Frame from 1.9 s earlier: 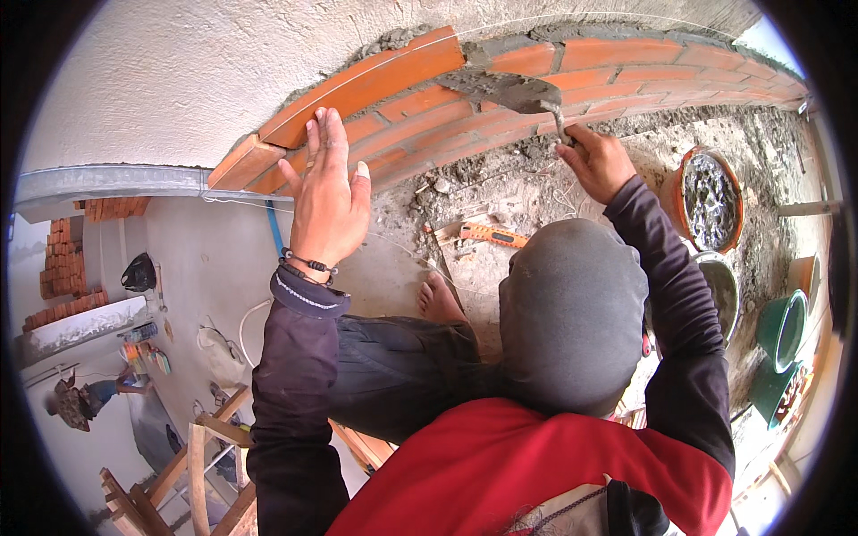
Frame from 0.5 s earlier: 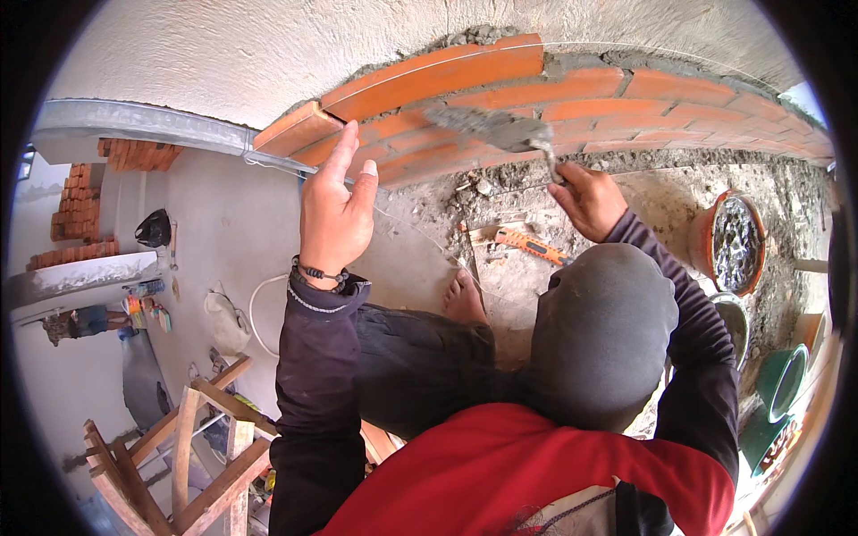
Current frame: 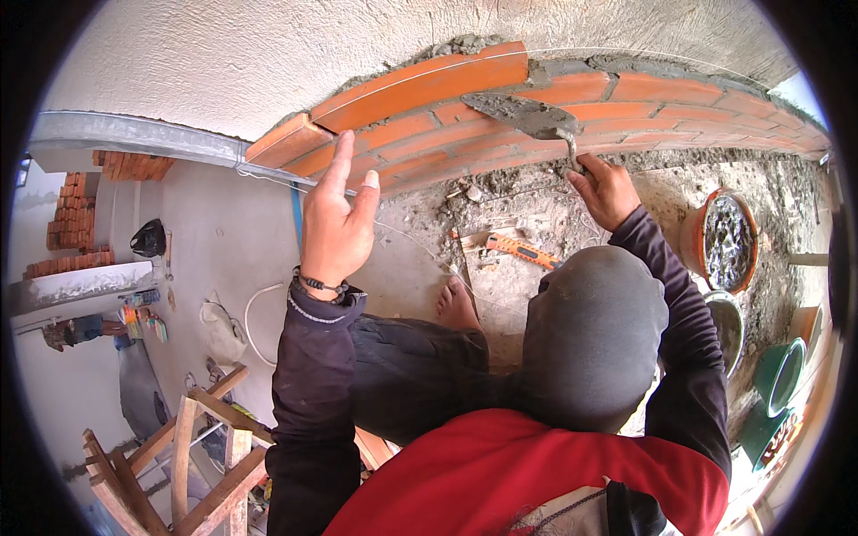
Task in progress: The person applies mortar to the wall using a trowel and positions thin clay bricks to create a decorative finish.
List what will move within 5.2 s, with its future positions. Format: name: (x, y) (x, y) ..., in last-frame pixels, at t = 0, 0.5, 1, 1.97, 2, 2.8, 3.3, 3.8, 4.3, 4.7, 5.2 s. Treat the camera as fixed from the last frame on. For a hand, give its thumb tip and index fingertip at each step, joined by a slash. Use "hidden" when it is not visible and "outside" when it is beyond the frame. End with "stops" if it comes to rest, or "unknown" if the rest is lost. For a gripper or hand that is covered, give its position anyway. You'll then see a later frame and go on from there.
trowel with wooden handle: (542, 121) (538, 188) (464, 274) (448, 258) (447, 258) (731, 164) (675, 119) (678, 118) (706, 105) outside outside
left hand: (378, 177)/(352, 134) (388, 169)/(372, 117) (389, 163)/(378, 105) (389, 158)/(379, 106) (390, 158)/(378, 106) (468, 137)/(388, 81) (478, 136)/(385, 86) (486, 137)/(385, 83) (481, 148)/(415, 98) (479, 140)/(417, 91) (482, 139)/(417, 91)
right hand: (572, 177)/(577, 164) (593, 192)/(587, 179) (488, 245)/(478, 244) (478, 211)/(454, 217) (477, 210)/(454, 216) (715, 138)/(700, 125) (648, 97)/(640, 90) (658, 92)/(643, 82) (658, 102)/(642, 73) (360, 53)/(368, 24) (335, 50)/(338, 31)

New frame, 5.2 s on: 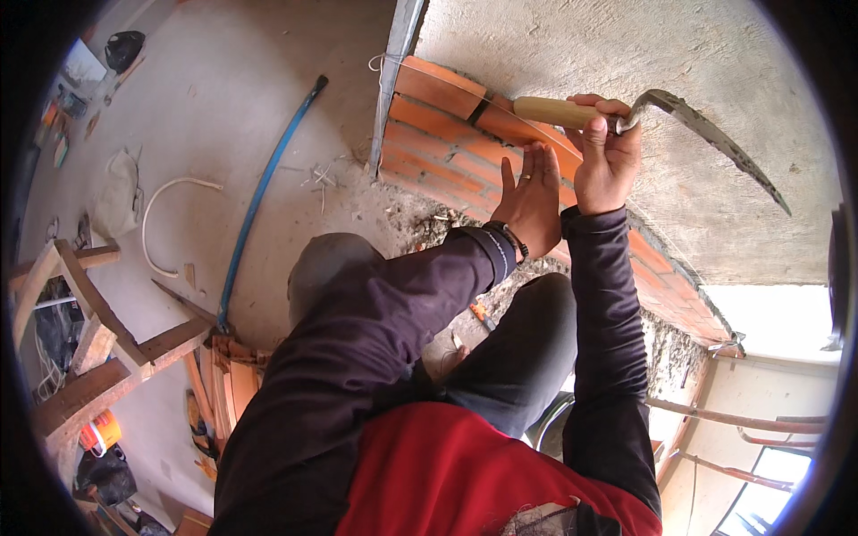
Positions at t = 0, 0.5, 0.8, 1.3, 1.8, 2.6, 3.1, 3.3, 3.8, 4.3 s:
trowel with wooden handle: (664, 103) (661, 100) (703, 215) (512, 183) (564, 207) (597, 266) (569, 365) (548, 434) (391, 529) outside
left hand: (549, 209)/(540, 148) (549, 206)/(540, 149) (521, 255)/(527, 212) (419, 282)/(418, 238) (425, 277)/(413, 242) (459, 287)/(457, 270) (506, 412)/(505, 396) (490, 426)/(490, 411) (446, 414)/(454, 396) (568, 527)/(559, 499)
right hand: (595, 114)/(599, 104) (589, 107)/(588, 100) (639, 218)/(634, 209) (517, 240)/(527, 242) (576, 261)/(581, 263) (602, 311)/(604, 313) (552, 407)/(550, 414) (523, 459)/(518, 464) (360, 531)/(350, 531) outside

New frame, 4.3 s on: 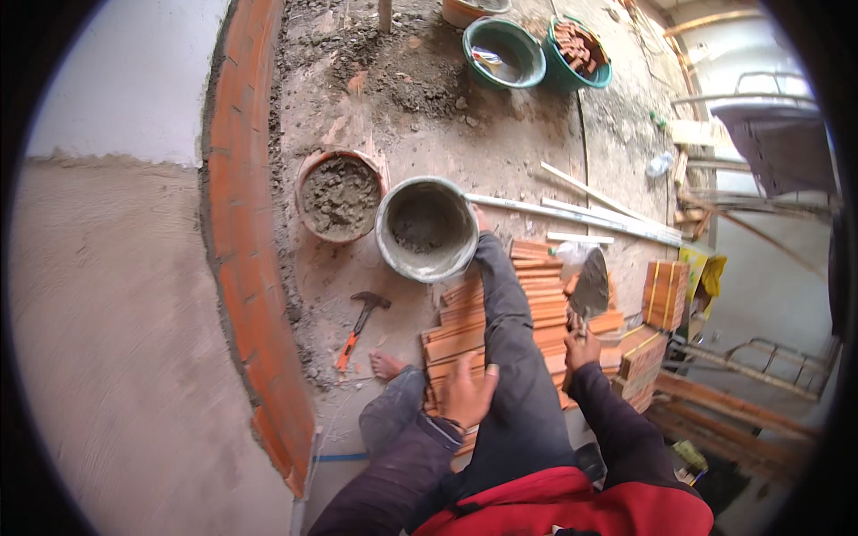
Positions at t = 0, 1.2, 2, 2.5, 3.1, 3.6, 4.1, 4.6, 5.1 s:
trowel with wooden handle: (587, 291) outside (424, 25) (359, 276) (310, 292) (342, 283) (349, 281) (346, 280) (315, 309)
beige bucket of dry cement: (473, 9) (464, 2) (407, 101) (341, 304) (317, 295) stops
left hand: (496, 371)/(474, 353) (581, 201)/(551, 184) (599, 253)/(571, 234) (452, 377)/(442, 371) (403, 412)/(397, 404) (388, 426)/(379, 419) (327, 353)/(305, 343) (340, 401)/(329, 385) (377, 420)/(372, 411)
right hand: (565, 335)/(570, 336) outside (441, 45)/(442, 45) (357, 282)/(352, 275) (335, 320)/(332, 320) (374, 320)/(379, 312) (359, 283)/(373, 272) (366, 279)/(376, 267) (353, 312)/(349, 299)

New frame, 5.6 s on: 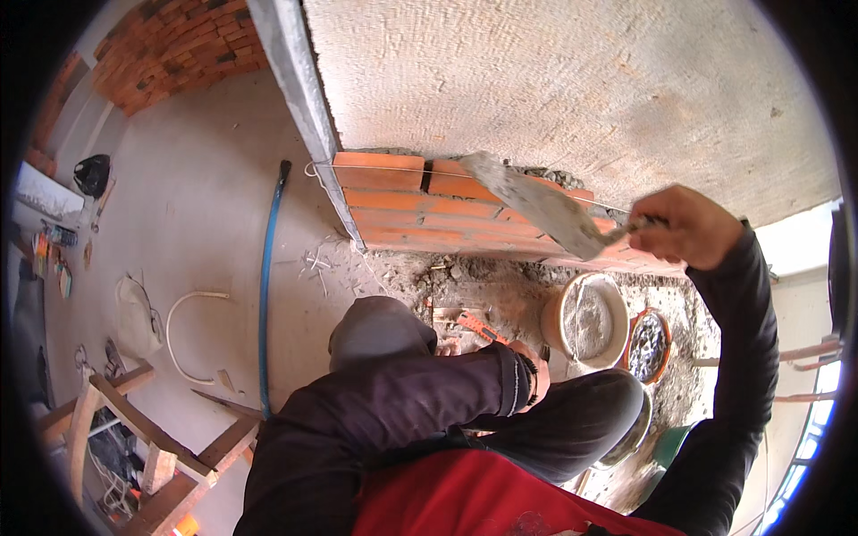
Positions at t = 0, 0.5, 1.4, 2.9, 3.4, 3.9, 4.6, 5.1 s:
trowel with wooden handle: (556, 218) (588, 197) (612, 203) (536, 217) (597, 226) (608, 231) (593, 203) (529, 174)
left hand: (515, 399)/(519, 391) (519, 402)/(525, 393) (509, 391)/(515, 382) (499, 383)/(501, 371) (495, 381)/(499, 369) stops
right hand: (639, 243)/(646, 248) (638, 198)/(648, 216) (665, 210)/(676, 227) (597, 221)/(614, 238) (648, 244)/(659, 264) (654, 252)/(662, 258) (646, 235)/(659, 235) (585, 176)/(611, 191)

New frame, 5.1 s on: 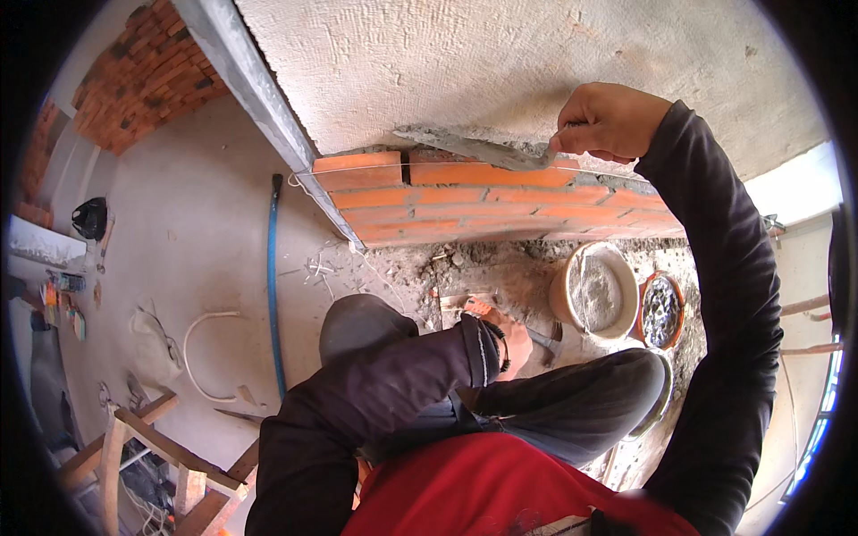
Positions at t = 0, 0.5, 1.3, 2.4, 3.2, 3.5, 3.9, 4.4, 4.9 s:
trowel with wooden handle: (503, 151) (685, 263) (641, 350) (670, 457) (724, 441) (727, 425) (721, 401) (635, 352) (641, 377)
cement-stained green bucket with wire handle: (657, 397) (657, 397) (657, 397) (647, 391) (660, 427) (665, 399) (676, 384) (668, 386) (668, 386)
left hand: (502, 361)/(504, 352) (475, 359)/(484, 341) (457, 340)/(465, 325) (452, 333)/(461, 316) (455, 332)/(465, 315) (452, 332)/(463, 314) (451, 328)/(460, 310) (449, 330)/(458, 313) (448, 323)/(458, 306)
right hand: (559, 144)/(589, 155) (708, 315)/(713, 320) (613, 351)/(625, 353) (667, 439)/(664, 438) (710, 433)/(706, 435) (712, 416)/(710, 417) (688, 394)/(687, 394) (607, 373)/(613, 377) (615, 390)/(612, 394)

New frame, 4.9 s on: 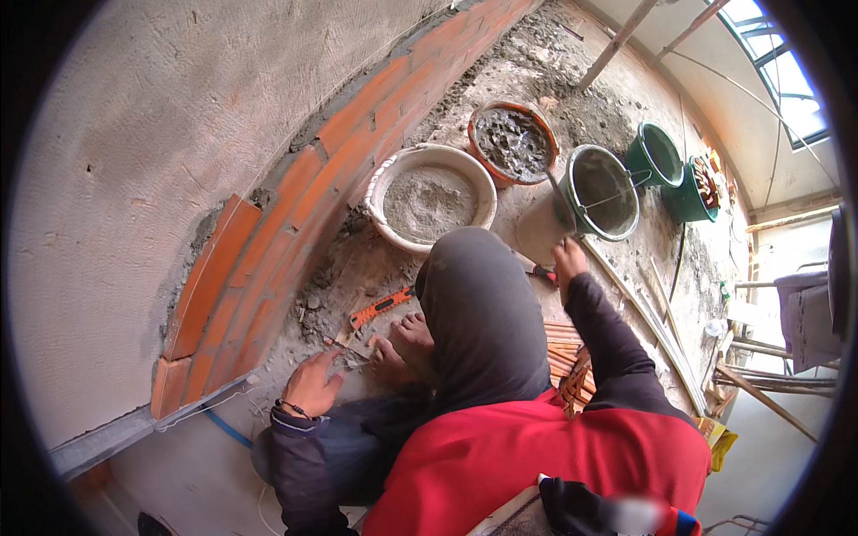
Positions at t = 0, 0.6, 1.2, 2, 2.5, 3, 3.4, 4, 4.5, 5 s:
trowel with wooden handle: (563, 209) (564, 218) (559, 173) (549, 144) (540, 154) (532, 147) (526, 153) (543, 156) (545, 160) (538, 167)
left hand: (341, 373)/(338, 349) (328, 378)/(321, 352) (285, 407)/(272, 384) (270, 430)/(256, 416) stops
right hand: (552, 243)/(554, 246) (581, 236)/(583, 254) (577, 165)/(589, 167) (560, 144)/(569, 139) (559, 150)/(565, 146) (558, 155)/(568, 154) (553, 156)/(565, 154) (557, 159)/(570, 153) (563, 162)/(573, 161) (562, 172)/(572, 170)

